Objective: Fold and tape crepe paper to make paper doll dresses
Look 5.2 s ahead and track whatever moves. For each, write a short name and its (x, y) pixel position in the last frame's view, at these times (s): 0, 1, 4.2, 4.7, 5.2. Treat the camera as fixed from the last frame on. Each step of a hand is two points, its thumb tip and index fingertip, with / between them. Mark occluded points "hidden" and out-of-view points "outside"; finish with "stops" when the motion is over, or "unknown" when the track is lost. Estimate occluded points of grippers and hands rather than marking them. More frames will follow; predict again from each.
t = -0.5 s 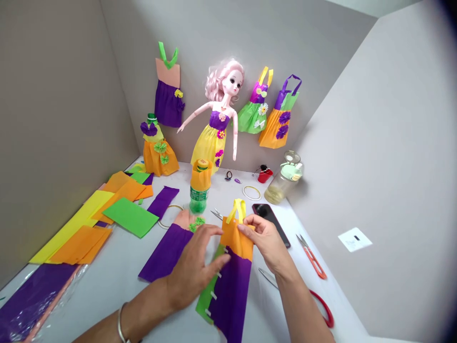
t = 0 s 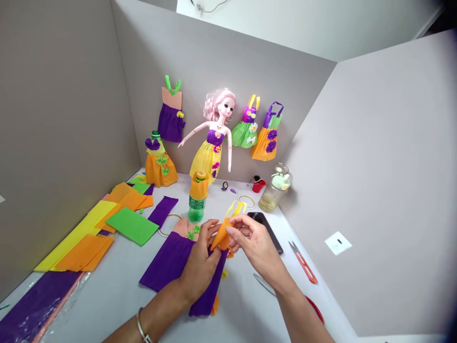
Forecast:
orange, purple and green paper dress with yellow straps: (216, 267) (215, 177) (131, 91) (148, 96) (210, 175)
left hand: (222, 244)/(219, 223) (177, 107)/(181, 111) (136, 65)/(130, 62) (144, 66)/(138, 69) (216, 147)/(208, 153)
right hand: (227, 226)/(228, 226) (232, 154)/(232, 157) unknown

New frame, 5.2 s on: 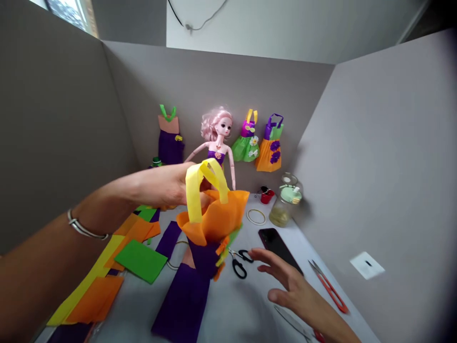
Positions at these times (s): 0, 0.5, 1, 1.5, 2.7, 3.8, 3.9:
orange, purple and green paper dress with yellow straps: (213, 224) (238, 259) (250, 242) (247, 213) stops
peach and purple paper dress with green bows: (184, 297) (184, 297) (184, 297) (184, 297) (190, 286) (199, 281) (201, 279)
left hand: (215, 202)/(208, 204) (242, 221)/(237, 220) (209, 226)/(220, 204) (180, 261)/(189, 251) (185, 279)/(190, 261) (190, 281)/(189, 279) (191, 284)/(191, 282)
right hand: (270, 288)/(254, 252) (249, 263)/(236, 258) (254, 226)/(249, 231) (252, 201)/(255, 202) (208, 271)/(209, 266) (211, 269)/(206, 270) (213, 267)/(208, 267)

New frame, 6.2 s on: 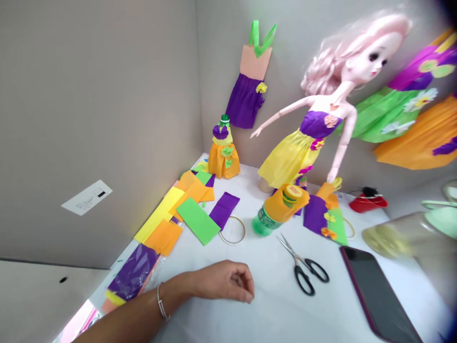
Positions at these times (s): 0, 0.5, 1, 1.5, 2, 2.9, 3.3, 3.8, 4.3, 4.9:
long purple crepe paper strip: (224, 210) (224, 210) (224, 210) (224, 210) (226, 207) (253, 284) (263, 285) (265, 279) (265, 277) (287, 270)
folded green crepe paper sheet: (198, 221) (198, 221) (198, 221) (198, 221) (198, 221) (198, 221) (198, 221) (198, 221) (196, 223) (240, 292)
left hand: (258, 307)/(252, 295) (252, 310)/(252, 295) (256, 295)/(260, 252) (244, 277)/(252, 262) (222, 226)/(220, 225) (238, 310)/(261, 300) (238, 308)/(253, 316) (237, 294)/(236, 295) (202, 244)/(207, 246) (222, 245)/(224, 256)

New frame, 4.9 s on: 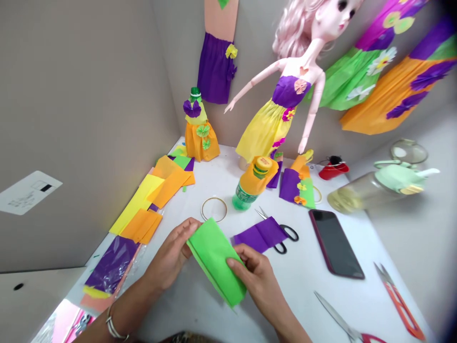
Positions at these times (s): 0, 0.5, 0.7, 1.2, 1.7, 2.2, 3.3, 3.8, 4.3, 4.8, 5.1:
long purple crepe paper strip: (260, 235) (260, 235) (260, 235) (260, 235) (261, 232) (245, 308) (233, 279) (232, 286) (237, 275) stops
folded green crepe paper sheet: (217, 262) (222, 258) (224, 266) (215, 265) (215, 257) (211, 259) (216, 259) (218, 261) (223, 250) stops
left hand: (199, 224)/(202, 234) (217, 247)/(220, 236) (219, 250)/(220, 247) (223, 264)/(220, 238) (207, 251)/(209, 226) (208, 246)/(211, 229) (218, 256)/(219, 229) (223, 269)/(219, 227) (192, 235)/(201, 215) (160, 186)/(161, 184) (175, 174)/(171, 171)
right hand: (229, 258)/(226, 263) (234, 250)/(236, 239) (228, 261)/(228, 249) (230, 253)/(231, 256) (251, 252)/(245, 255) (244, 279)/(241, 284) (240, 243)/(240, 236) (239, 245)/(242, 252) (249, 238)/(253, 242) (247, 240)/(251, 246) (247, 239)/(251, 246)

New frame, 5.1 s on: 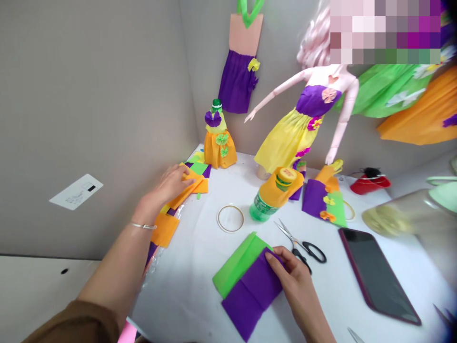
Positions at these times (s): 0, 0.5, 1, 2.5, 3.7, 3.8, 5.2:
long purple crepe paper strip: (252, 293) (257, 290) (263, 286) (347, 332) (242, 295) (242, 290) (242, 286)
folded green crepe paper sheet: (238, 263) (238, 263) (238, 263) (246, 262) (187, 215) stops
short purple crepe paper piece: (206, 171) (204, 163) (185, 184) hidden (270, 303) (269, 299) (269, 298)
left hand: (194, 180)/(190, 177) (210, 158)/(208, 157) (184, 178)/(186, 174) (243, 276)/(249, 241) (250, 262)/(251, 255) (249, 255)/(248, 253) (259, 253)/(257, 249)
right hand: (266, 253)/(269, 262) (270, 252)/(272, 260) (277, 252)/(277, 258) (374, 327)/(365, 331) (264, 265)/(259, 255) (266, 257)/(261, 245) (264, 251)/(258, 253)

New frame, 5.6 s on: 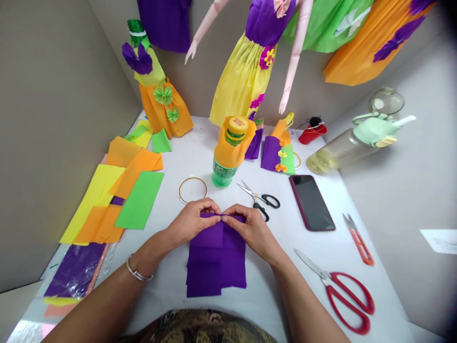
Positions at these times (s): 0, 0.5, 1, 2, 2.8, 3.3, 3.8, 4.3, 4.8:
long purple crepe paper strip: (206, 255) (226, 230) (238, 229) (194, 266) (204, 230) (201, 243) (197, 254) (197, 254) (216, 253)
short purple crepe paper piece: (233, 253) (256, 234) (281, 240) (226, 240) (229, 231) (228, 234) (229, 236) (229, 235) (250, 235)
left hand: (220, 217)/(219, 218) (233, 251)/(235, 219) (233, 261)/(236, 252) (187, 312)/(184, 270) (209, 272)/(228, 249) (206, 251)/(213, 228) (217, 206)/(218, 206) (218, 205)/(218, 207) (228, 255)/(229, 236)
right hand: (223, 216)/(222, 221) (254, 216)/(253, 223) (297, 199)/(295, 201) (222, 201)/(220, 204) (225, 195)/(223, 196) (225, 198)/(223, 200) (222, 206)/(220, 209) (222, 206)/(220, 210) (241, 211)/(239, 217)

